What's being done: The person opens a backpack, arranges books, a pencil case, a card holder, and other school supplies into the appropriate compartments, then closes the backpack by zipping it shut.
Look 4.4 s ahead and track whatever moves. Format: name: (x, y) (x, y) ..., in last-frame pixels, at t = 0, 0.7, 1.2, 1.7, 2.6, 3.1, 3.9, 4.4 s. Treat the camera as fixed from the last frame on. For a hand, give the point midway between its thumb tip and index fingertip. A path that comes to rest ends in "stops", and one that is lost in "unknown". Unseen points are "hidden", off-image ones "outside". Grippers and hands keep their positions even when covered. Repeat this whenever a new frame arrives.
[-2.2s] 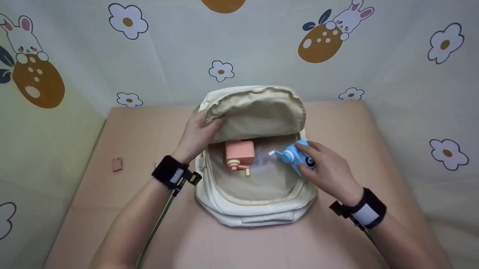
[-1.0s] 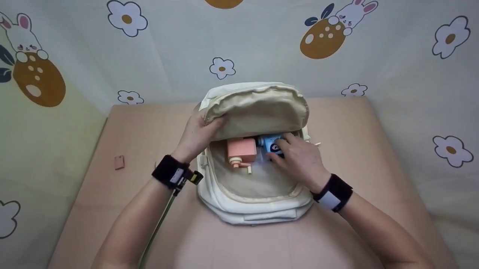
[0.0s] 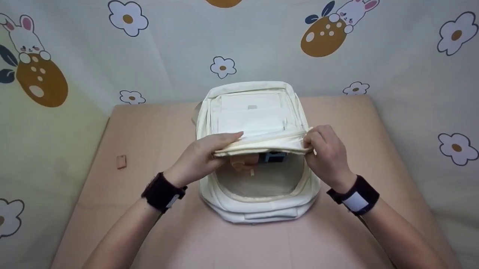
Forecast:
left hand: (233, 147) (248, 194) (246, 188) (239, 186) (203, 145) (203, 146) (203, 152) (204, 159)
right hand: (309, 145) (295, 180) (291, 180) (257, 181) (226, 185) (226, 183) (223, 185) (222, 188)

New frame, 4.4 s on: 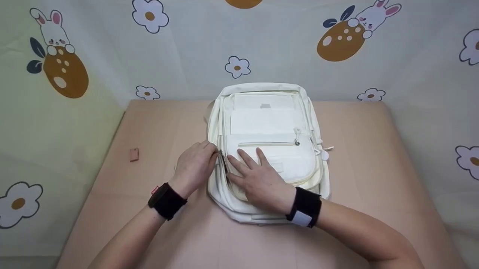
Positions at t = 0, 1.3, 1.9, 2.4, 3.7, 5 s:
left hand: (214, 156) (218, 170) (216, 175) (218, 186) (222, 194) (240, 211)
right hand: (230, 186) (245, 193) (250, 203) (250, 204) (275, 204) (276, 202)

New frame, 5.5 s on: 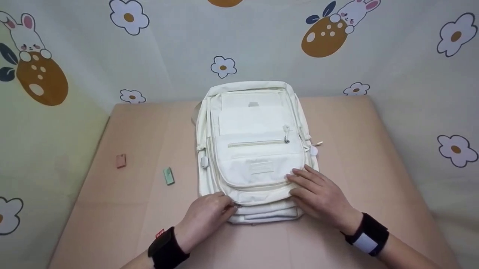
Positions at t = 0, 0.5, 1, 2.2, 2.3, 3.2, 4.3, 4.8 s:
left hand: (232, 212) (234, 215) (252, 211) (234, 199) (234, 199) (234, 199) (251, 204) (270, 197)
right hand: (289, 196) (292, 196) (293, 198) (285, 199) (279, 202) (269, 204) (298, 198) (296, 200)

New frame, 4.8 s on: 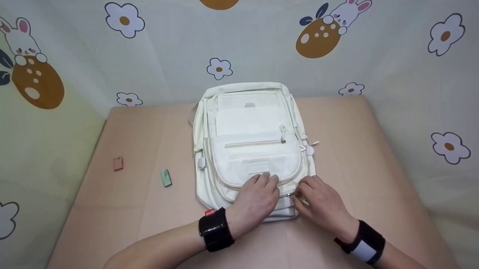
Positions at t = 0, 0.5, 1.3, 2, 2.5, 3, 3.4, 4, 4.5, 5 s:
left hand: (267, 196) (267, 195) (268, 197) (298, 183) (300, 184) (298, 185) (296, 186) (300, 183) (302, 181) unknown
right hand: (293, 199) (296, 196) (308, 185) (310, 183) (311, 174) (307, 168) (307, 156) (306, 152) (307, 152) (306, 146)

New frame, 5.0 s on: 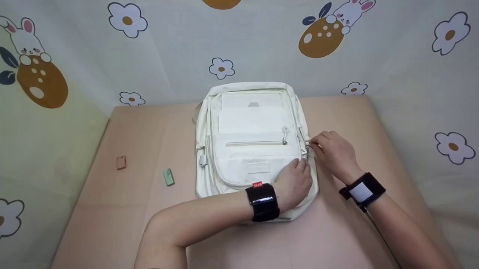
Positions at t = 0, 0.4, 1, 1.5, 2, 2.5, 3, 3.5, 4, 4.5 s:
right hand: (308, 146) (306, 139) (300, 128) (300, 128) (301, 128) (300, 129) (300, 129) (300, 129) (302, 129) (297, 142)

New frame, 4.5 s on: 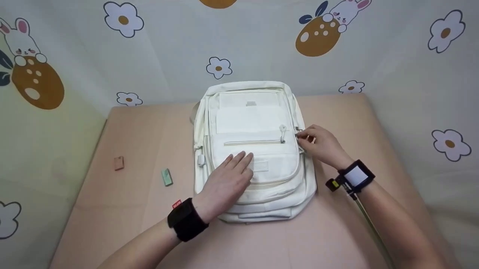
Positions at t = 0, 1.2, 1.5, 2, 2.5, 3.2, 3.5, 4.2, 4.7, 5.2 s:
left hand: (244, 180) (243, 181) (243, 181) (243, 182) (230, 184) (226, 184) unknown
right hand: (294, 141) (300, 144) (300, 148) (302, 160) (302, 159) (302, 165) (302, 171) (300, 179) stops

